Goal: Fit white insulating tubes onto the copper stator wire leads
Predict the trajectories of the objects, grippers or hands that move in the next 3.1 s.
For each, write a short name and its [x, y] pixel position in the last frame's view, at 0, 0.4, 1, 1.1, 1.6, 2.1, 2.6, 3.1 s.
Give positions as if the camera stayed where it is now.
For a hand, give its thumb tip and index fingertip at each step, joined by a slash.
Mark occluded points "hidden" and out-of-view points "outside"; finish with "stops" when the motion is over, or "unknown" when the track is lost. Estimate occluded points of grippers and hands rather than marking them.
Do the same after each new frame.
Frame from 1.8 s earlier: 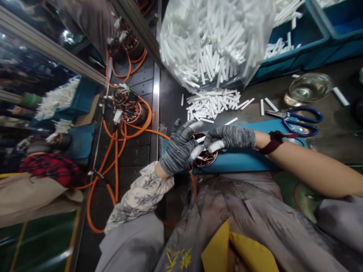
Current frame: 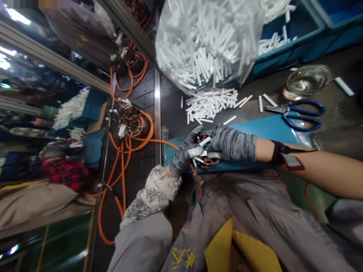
copper-wound stator with orange cable: [205, 150] [207, 149] [207, 148] [206, 148] [198, 147] [196, 141] stops
white insulating tube: [261, 104] [261, 104] [261, 104] [261, 104] [261, 104] [231, 119] [197, 136] [206, 152]
left hand: [205, 148]/[203, 127] [208, 153]/[210, 141] [220, 153]/[217, 136] [209, 166]/[206, 134] [205, 160]/[195, 139] [192, 153]/[193, 148] [193, 151]/[196, 146] [200, 157]/[208, 145]
right hand: [203, 155]/[209, 155] [210, 160]/[207, 153] [221, 140]/[218, 137] [223, 141]/[218, 136] [230, 121]/[228, 119] unknown

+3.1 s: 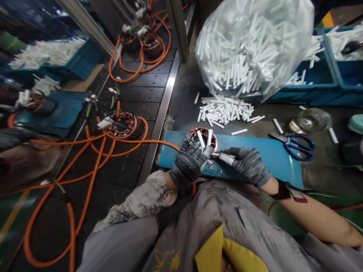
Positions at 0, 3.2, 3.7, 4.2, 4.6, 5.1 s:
copper-wound stator with orange cable: [201, 144] outside outside stops
copper-wound stator with orange cable: [123, 125] [123, 125] [174, 141] [202, 149] [208, 146] [208, 151]
white insulating tube: [216, 155] hidden outside outside hidden hidden
left hand: [205, 158]/[215, 149] [72, 162]/[50, 156] unknown

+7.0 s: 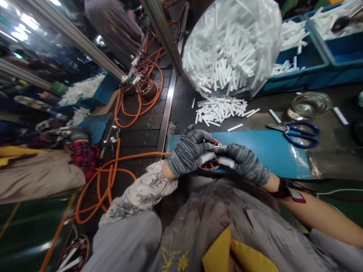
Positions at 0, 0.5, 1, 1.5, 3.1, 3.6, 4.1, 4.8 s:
copper-wound stator with orange cable: [209, 155] [207, 154] [208, 155] [207, 154] [203, 155] [208, 151] [208, 149] [203, 144]
white insulating tube: [275, 116] [275, 116] [275, 116] [275, 116] [275, 116] [262, 121] [255, 122] [244, 123]
left hand: [213, 150]/[216, 147] [212, 167]/[214, 163] [211, 154]/[214, 147] [206, 155]/[214, 147] [206, 156]/[208, 152] [215, 141]/[214, 141] [218, 133]/[215, 130] [219, 149]/[225, 145]
right hand: [217, 158]/[213, 152] [218, 153]/[214, 149] [216, 158]/[214, 155] [212, 156]/[208, 153] [203, 158]/[206, 154] [260, 119]/[263, 120] unknown

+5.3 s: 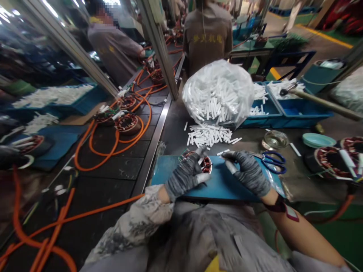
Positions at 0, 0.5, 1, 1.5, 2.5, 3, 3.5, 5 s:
copper-wound stator with orange cable: [197, 166] [193, 165] [192, 164] [194, 165] [194, 164] [187, 168] hidden [93, 201]
white insulating tube: [224, 154] [210, 162] [203, 158] [202, 164] [201, 174] [204, 179] hidden [99, 187]
left hand: [207, 169]/[205, 149] [197, 187]/[197, 164] [198, 182]/[200, 166] [199, 181]/[202, 171] [199, 181]/[202, 177] [198, 186]/[194, 178] unknown
right hand: [228, 159]/[224, 155] [218, 160]/[216, 159] [214, 163]/[206, 163] [206, 171]/[204, 170] [204, 174]/[205, 192] [220, 173]/[214, 175] [230, 181]/[221, 180] [213, 186]/[210, 177]

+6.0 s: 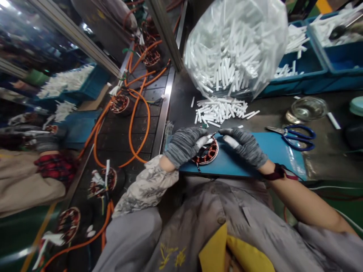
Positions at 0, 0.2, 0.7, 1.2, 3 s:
left hand: [205, 138]/[206, 135] [206, 137]/[203, 135] [197, 145]/[196, 146] [194, 153]/[195, 156] [205, 156]/[206, 143]
right hand: [224, 138]/[219, 131] [213, 136]/[205, 133] [210, 147]/[201, 143] [201, 152]/[203, 154] [204, 162]/[202, 162]

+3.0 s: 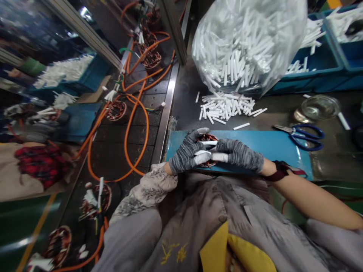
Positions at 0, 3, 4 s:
copper-wound stator with orange cable: [206, 150] [201, 139] [204, 138]
handful of white insulating tubes: hidden [325, 52] [265, 123]
left hand: [211, 152]/[212, 139] [227, 155]/[229, 152] [208, 153]/[209, 143]
right hand: [211, 158]/[207, 158] [316, 53]/[311, 42] [248, 150]/[242, 148]

